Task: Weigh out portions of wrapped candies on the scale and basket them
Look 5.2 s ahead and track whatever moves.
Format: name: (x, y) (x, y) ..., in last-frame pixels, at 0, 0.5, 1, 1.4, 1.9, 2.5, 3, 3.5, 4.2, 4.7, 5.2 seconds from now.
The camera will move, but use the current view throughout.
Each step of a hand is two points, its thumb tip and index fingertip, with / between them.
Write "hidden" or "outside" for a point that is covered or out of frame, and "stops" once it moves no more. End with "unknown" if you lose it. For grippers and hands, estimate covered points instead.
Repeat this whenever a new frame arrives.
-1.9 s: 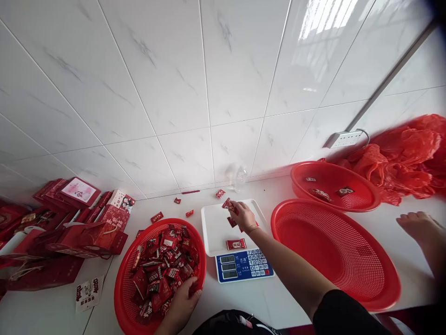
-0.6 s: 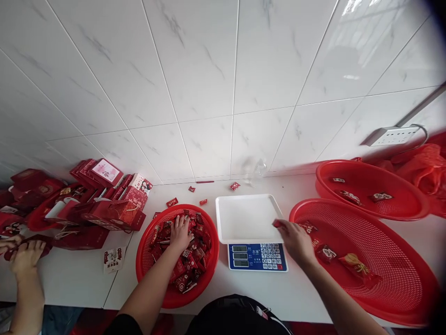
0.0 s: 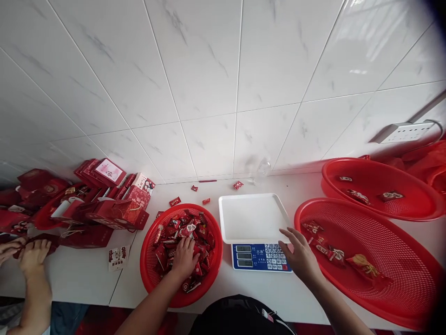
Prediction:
yellow wrapped candy bar: hidden (201, 226) (201, 226) (201, 226) (201, 226) (201, 226) (201, 226) (201, 226) (201, 226) (202, 222) (203, 217)
red packet with white label: hidden hidden hidden hidden (210, 243) (241, 219) (214, 237) (197, 251) (239, 281) (255, 274) (263, 275)
red and white wrapped candies: hidden hidden hidden hidden hidden (261, 223) (262, 216) (254, 217) (258, 214) stops
left hand: (197, 253)/(195, 240) (204, 257)/(200, 239) (205, 251)/(200, 234) (193, 240)/(193, 234) (206, 236)/(208, 230) (251, 226)/(248, 214) (223, 238)/(221, 232) (207, 251)/(203, 247) (247, 295)/(246, 270) (204, 241)/(204, 226) (203, 223)/(202, 219)
right hand: (282, 241)/(279, 232) (264, 247)/(260, 239) (263, 254)/(256, 246) (268, 257)/(261, 250) (237, 243)/(229, 236) (263, 228)/(266, 220) (264, 222)/(267, 213) (259, 218)/(258, 211) (236, 280)/(238, 291) (250, 260)/(249, 271) (257, 260)/(256, 272)

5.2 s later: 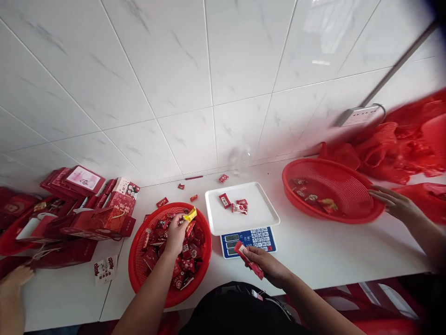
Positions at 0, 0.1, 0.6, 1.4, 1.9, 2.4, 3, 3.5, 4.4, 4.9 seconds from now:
yellow wrapped candy bar: (190, 215) (202, 211) (246, 220) (240, 216) stops
red packet with white label: (249, 260) (247, 259) (261, 260) (257, 250) (232, 253) (225, 256) (215, 259) (210, 258) (189, 252) (186, 248)
left hand: (190, 220)/(189, 217) (202, 215)/(201, 211) (243, 214)/(232, 196) (240, 217)/(242, 212) (225, 234)/(238, 243) (225, 237)/(226, 239) (215, 245)/(214, 242) (209, 244)/(209, 241) (189, 244)/(188, 244) (185, 239)/(184, 241)
right hand: (243, 247)/(243, 258) (243, 247)/(243, 257) (256, 248)/(255, 259) (252, 238)/(247, 246) (229, 235)/(225, 232) (238, 220)/(235, 218) (245, 217)/(238, 211) (224, 216)/(223, 205) (204, 187)/(207, 182) (193, 206)/(192, 200)

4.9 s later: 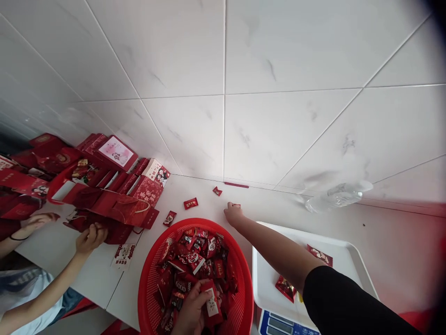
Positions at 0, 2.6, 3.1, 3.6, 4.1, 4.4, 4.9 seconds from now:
yellow wrapped candy bar: (316, 304) (316, 304) (316, 304) (313, 299) outside outside outside
red packet with white label: (211, 303) hidden outside outside outside outside outside
red candy with gold label: (286, 287) (286, 287) (286, 287) (286, 287) (286, 287) (286, 287) (299, 283)
left hand: (213, 290)/(209, 283) (220, 198)/(221, 194) outside outside outside outside outside

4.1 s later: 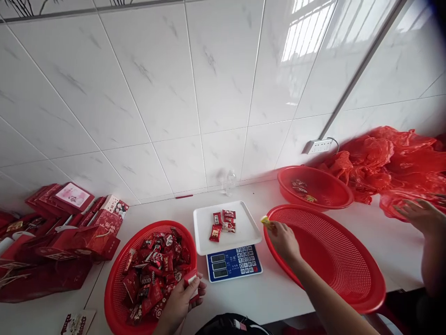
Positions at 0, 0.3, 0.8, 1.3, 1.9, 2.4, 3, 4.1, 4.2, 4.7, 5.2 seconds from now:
yellow wrapped candy bar: (266, 221) (323, 250) stops
red packet with white label: (191, 281) (196, 278) (191, 271) (194, 268) (194, 267) (187, 270) (210, 237) (231, 215) stops
red candy with gold label: (215, 234) (215, 234) (220, 231) (238, 223) (301, 235) (301, 235) hidden hidden hidden hidden hidden
left hand: (199, 276)/(202, 277) (203, 273)/(206, 275) (199, 265)/(201, 268) (202, 262)/(204, 265) (201, 261)/(203, 264) (194, 263)/(196, 264) (214, 239)/(213, 234) (180, 283)/(176, 262) (183, 284)/(180, 261) (173, 265)/(174, 255) (161, 258)/(161, 254)
right hand: (268, 229)/(268, 223) (240, 234)/(244, 222) (219, 232)/(223, 222) (237, 226)/(235, 223) (225, 219)/(231, 210) (223, 225)/(216, 223) (288, 242)/(286, 234) (228, 232)/(227, 224) (230, 236)/(229, 228) (239, 251)/(236, 245) (217, 263)/(213, 259)

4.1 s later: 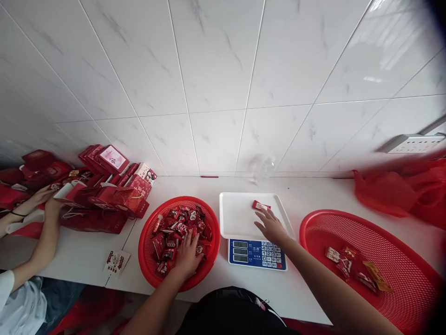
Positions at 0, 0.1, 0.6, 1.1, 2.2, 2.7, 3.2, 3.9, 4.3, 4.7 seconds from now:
orange snack packet: hidden hidden hidden (193, 231) (217, 233) (247, 230) (251, 215) stops
small orange-red candy: hidden hidden (193, 230) hidden (268, 225) stops
red packet with gold print: hidden hidden hidden hidden (209, 245) (226, 246) (235, 254) (259, 218) (263, 217) (263, 217)
dark red patterned candy: hidden hidden hidden hidden hidden hidden (226, 260) (226, 249) (234, 246) (263, 225)
red candy with white lettering: hidden hidden hidden hidden hidden hidden hidden hidden (240, 262) (237, 232)
left hand: (201, 255)/(198, 235) (204, 257)/(201, 236) (196, 239)/(197, 230) (188, 231)/(187, 227) (213, 231)/(212, 227) (228, 238)/(226, 236) (236, 244)/(233, 244) (230, 241)/(228, 238) (248, 254)/(243, 242) (241, 231)/(237, 221)
right hand: (256, 222)/(255, 214) (258, 227)/(257, 219) (270, 245)/(265, 238) (245, 251)/(239, 245) (255, 227)/(256, 220) (254, 229)/(252, 228) (239, 249)/(236, 250) (264, 222)/(267, 218) (240, 246)/(238, 243) (264, 229)/(263, 222)

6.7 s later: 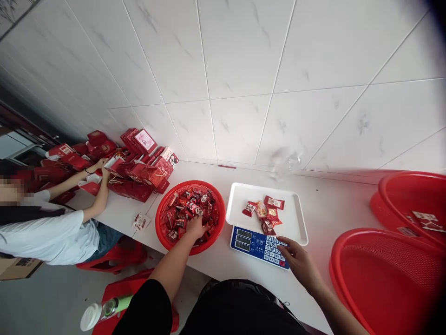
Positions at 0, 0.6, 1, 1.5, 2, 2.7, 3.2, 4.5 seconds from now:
dark red patterned candy: (268, 227) (268, 227) (268, 227) hidden hidden (268, 220) (282, 219) (353, 260)
red square candy packet: hidden hidden (205, 215) (252, 222) (270, 216) hidden hidden hidden
left hand: (208, 227)/(204, 221) (208, 231)/(208, 227) (209, 217)/(211, 213) (241, 229)/(240, 220) (212, 228)/(214, 224) (218, 227)/(217, 219) (224, 233)/(222, 218) (219, 235)/(223, 220)
right hand: (277, 244)/(274, 238) (260, 254)/(258, 248) (255, 249)/(254, 244) (255, 219)/(256, 218) (267, 224)/(265, 221) (265, 224)/(275, 212) (283, 221)/(282, 217) (248, 200)/(256, 194)

